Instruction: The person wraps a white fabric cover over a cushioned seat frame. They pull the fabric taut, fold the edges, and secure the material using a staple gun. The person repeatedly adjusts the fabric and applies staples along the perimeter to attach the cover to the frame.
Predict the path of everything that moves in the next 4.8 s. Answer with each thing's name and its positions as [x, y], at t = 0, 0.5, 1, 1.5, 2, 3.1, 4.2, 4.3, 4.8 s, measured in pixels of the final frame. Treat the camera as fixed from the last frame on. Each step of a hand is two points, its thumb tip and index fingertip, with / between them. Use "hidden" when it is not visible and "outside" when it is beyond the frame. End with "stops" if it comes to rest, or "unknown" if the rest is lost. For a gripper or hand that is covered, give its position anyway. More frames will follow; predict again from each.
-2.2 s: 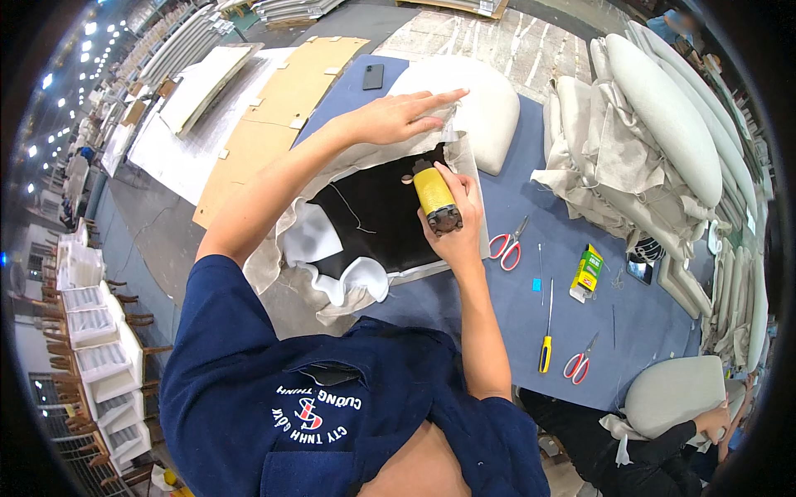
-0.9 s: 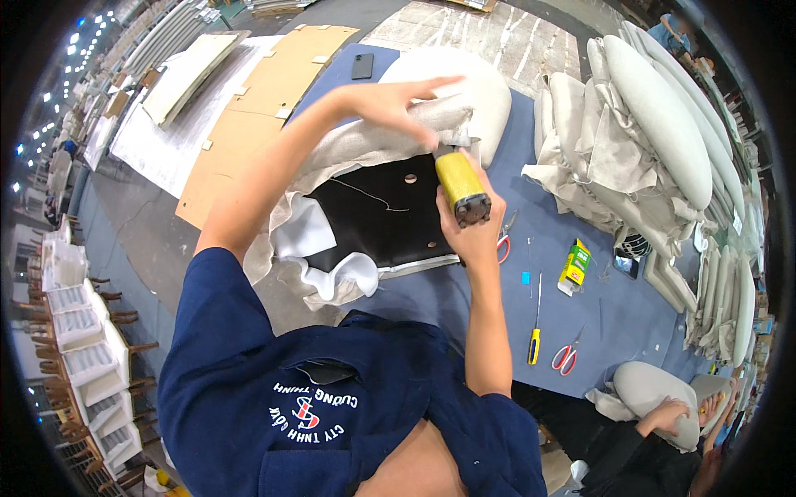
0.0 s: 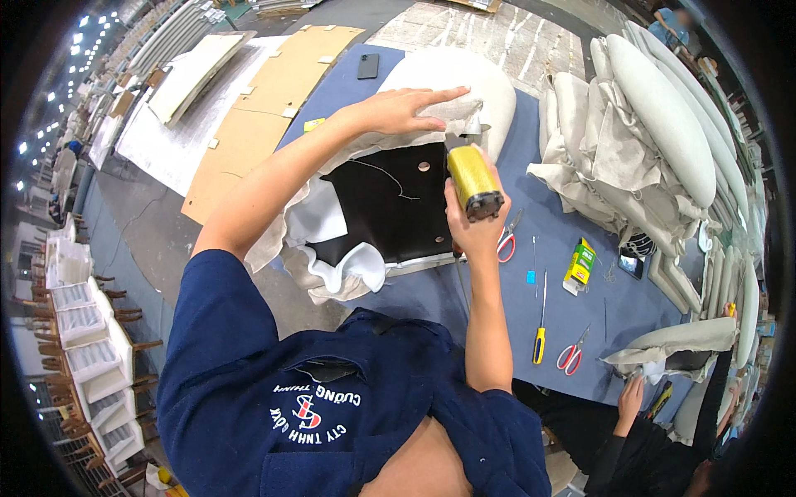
yellow pneumatic staple gun: [473, 180] [466, 164] [455, 191] [445, 186] [464, 173] [443, 197] [453, 171] [454, 170] [444, 188]
left hand: [447, 128]/[467, 89] [438, 139]/[474, 92] [427, 110]/[435, 94] [439, 114]/[451, 90] [439, 140]/[465, 97] [430, 100]/[415, 101] [418, 143]/[465, 100] [417, 143]/[466, 100] [410, 137]/[438, 97]
right hand: [448, 180]/[473, 147] [443, 168]/[467, 134] [439, 198]/[456, 158] [427, 195]/[445, 156] [444, 175]/[464, 142] [428, 208]/[442, 166] [430, 177]/[451, 144] [430, 176]/[452, 142] [423, 197]/[440, 156]

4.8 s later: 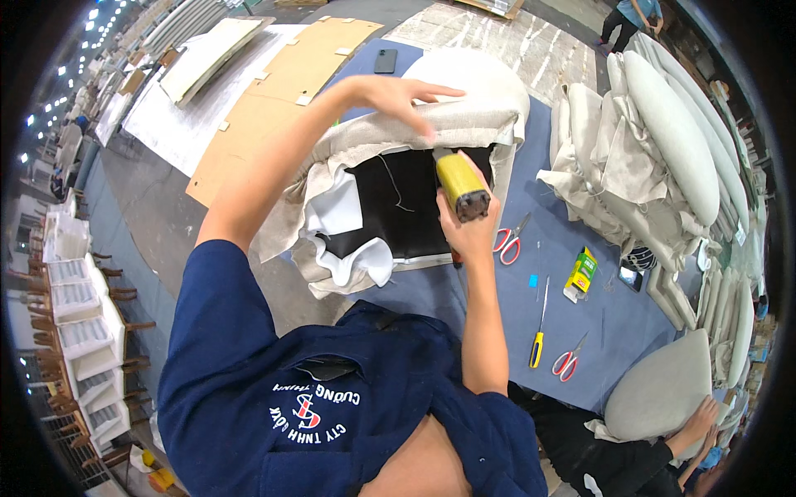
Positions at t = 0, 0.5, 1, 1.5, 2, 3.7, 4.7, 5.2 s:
yellow pneumatic staple gun: [460, 185] [466, 195] [461, 185] [451, 178] [508, 306] [482, 318] stops
fabric-covered seat cushion with black base: [398, 196] [399, 197] [400, 200] [393, 199] [386, 181] [433, 225] [429, 248] [439, 275]
left hand: [431, 132]/[460, 95] [445, 106]/[449, 95] [433, 146]/[472, 106] [414, 143]/[456, 98] [384, 88]/[375, 100] [347, 279]/[340, 232] [338, 307]/[340, 246] [341, 323]/[347, 257]
right hand: [439, 192]/[459, 153] [449, 203]/[467, 170] [437, 189]/[462, 153] [430, 191]/[450, 153] [499, 314]/[516, 282] [305, 273]/[351, 246] [555, 252]/[562, 199] [549, 288]/[551, 224]

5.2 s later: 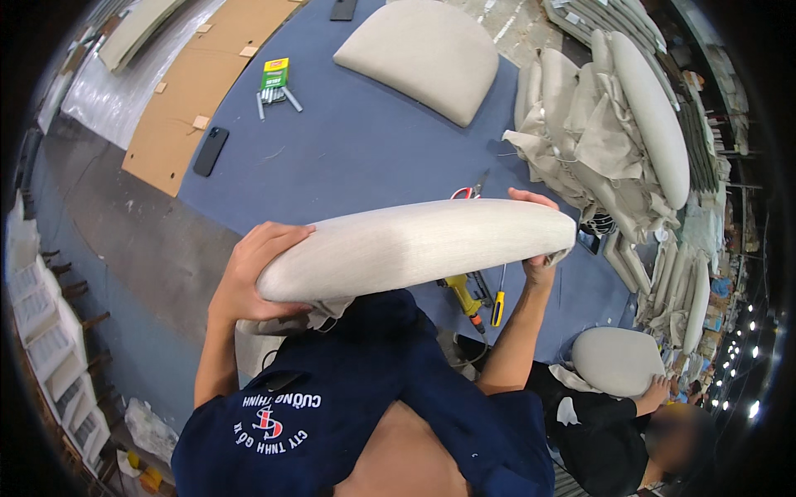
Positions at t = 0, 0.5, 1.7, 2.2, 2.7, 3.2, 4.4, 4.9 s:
fabric-covered seat cushion with black base: [414, 248] [392, 254] [358, 185] [330, 179] [327, 196] [316, 197] [321, 178] [333, 163]
left hand: [307, 308]/[308, 233] [312, 313]/[238, 205] [372, 204]/[370, 108] [369, 113]/[365, 73] [369, 117]/[360, 62] [367, 103]/[334, 45] [307, 166]/[317, 111] [342, 140]/[354, 109]
right hand: [532, 263]/[528, 193] [517, 263]/[528, 199] [406, 195]/[445, 148] [388, 153]/[430, 90] [395, 105]/[416, 77] [394, 82]/[408, 81] [335, 155]/[337, 132] [352, 140]/[365, 125]

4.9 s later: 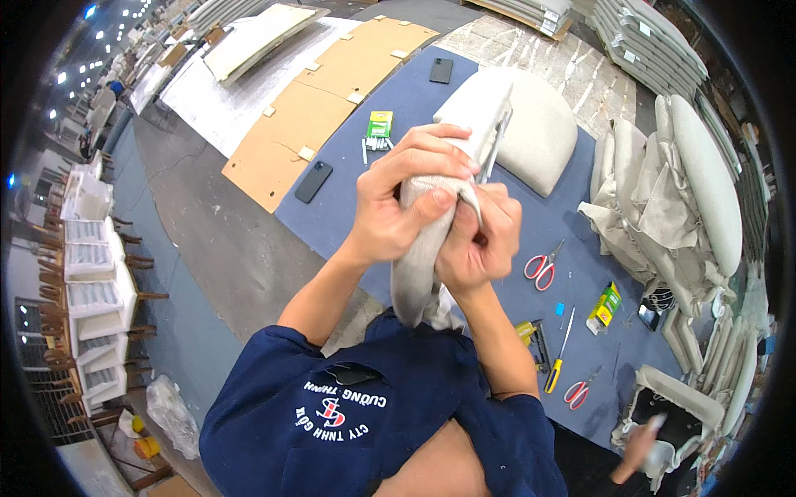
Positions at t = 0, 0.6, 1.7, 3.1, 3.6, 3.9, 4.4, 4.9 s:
fabric-covered seat cushion with black base: [442, 211] [422, 193] [399, 191] [393, 176] [399, 185] [391, 182] [386, 191] [393, 196]
left hand: [452, 195]/[463, 173] [391, 129]/[411, 120] [373, 137]/[386, 121] [329, 136]/[358, 133] [333, 136]/[343, 127] [362, 139]/[366, 121] [374, 155]/[368, 122] [354, 156]/[349, 125]
right hand: [455, 196]/[467, 187] [429, 138]/[436, 122] [388, 143]/[397, 122] [360, 197]/[354, 164] [359, 211]/[368, 203] [367, 213]/[376, 205] [378, 193]/[382, 169] [365, 186]/[366, 162]

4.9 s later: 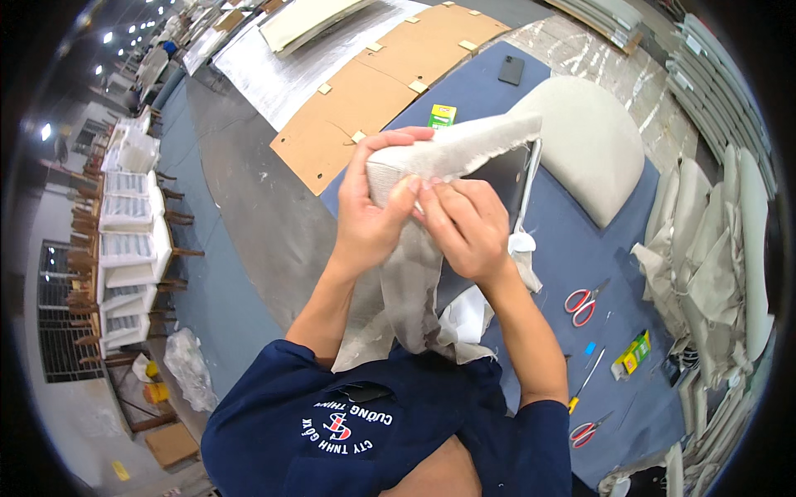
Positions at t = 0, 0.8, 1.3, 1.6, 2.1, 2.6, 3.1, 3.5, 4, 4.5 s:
fabric-covered seat cushion with black base: [450, 230] [458, 225] [451, 225] [446, 230] [437, 235] [438, 236] [454, 237] [484, 234] [489, 239] [483, 257]
left hand: [412, 176]/[410, 137] [314, 165]/[357, 146] [304, 181]/[342, 184] [325, 181]/[347, 177] [348, 182]/[353, 164] [367, 193]/[370, 178] [409, 209]/[401, 194] [442, 214]/[437, 164] [463, 232]/[455, 172] [472, 267]/[458, 192]
right hand: [420, 210]/[425, 186] [381, 225]/[378, 207] [363, 235]/[359, 224] [359, 236]/[362, 231] [380, 222]/[366, 229] [384, 206]/[369, 225] [432, 222]/[407, 252] [489, 217]/[463, 244] [492, 242]/[467, 267] [492, 269]/[468, 302]

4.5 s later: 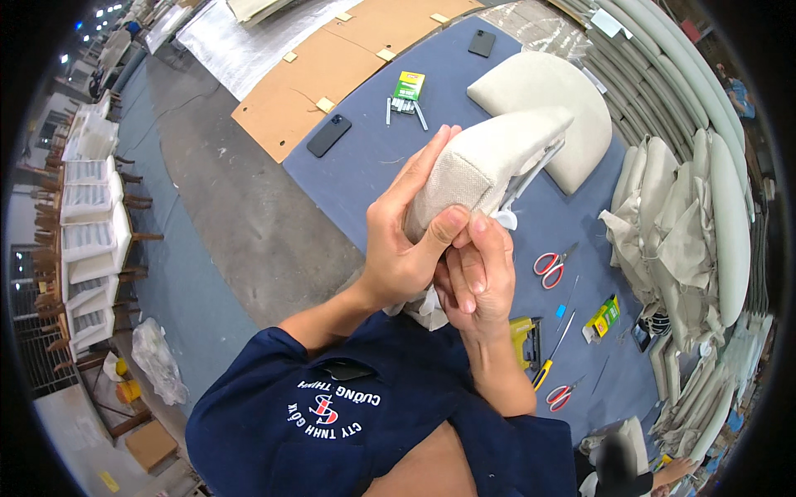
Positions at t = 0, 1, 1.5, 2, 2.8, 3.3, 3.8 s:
fabric-covered seat cushion with black base: [470, 196] [440, 198] [473, 187] [502, 207] [510, 198] [511, 204] [495, 196]
small white padding scrap: hidden hidden hidden hidden hidden [558, 117] [537, 201]
left hand: [461, 204]/[443, 134] [416, 146]/[400, 93] [490, 152]/[446, 67] [528, 156]/[511, 71] [529, 153]/[516, 76] [533, 156]/[522, 80] [496, 135]/[475, 69]
right hand: [479, 209]/[457, 242] [435, 143]/[472, 103] [504, 105]/[517, 86] [560, 121]/[567, 110] [551, 128]/[562, 113] [549, 126]/[565, 114] [542, 198]/[540, 201]

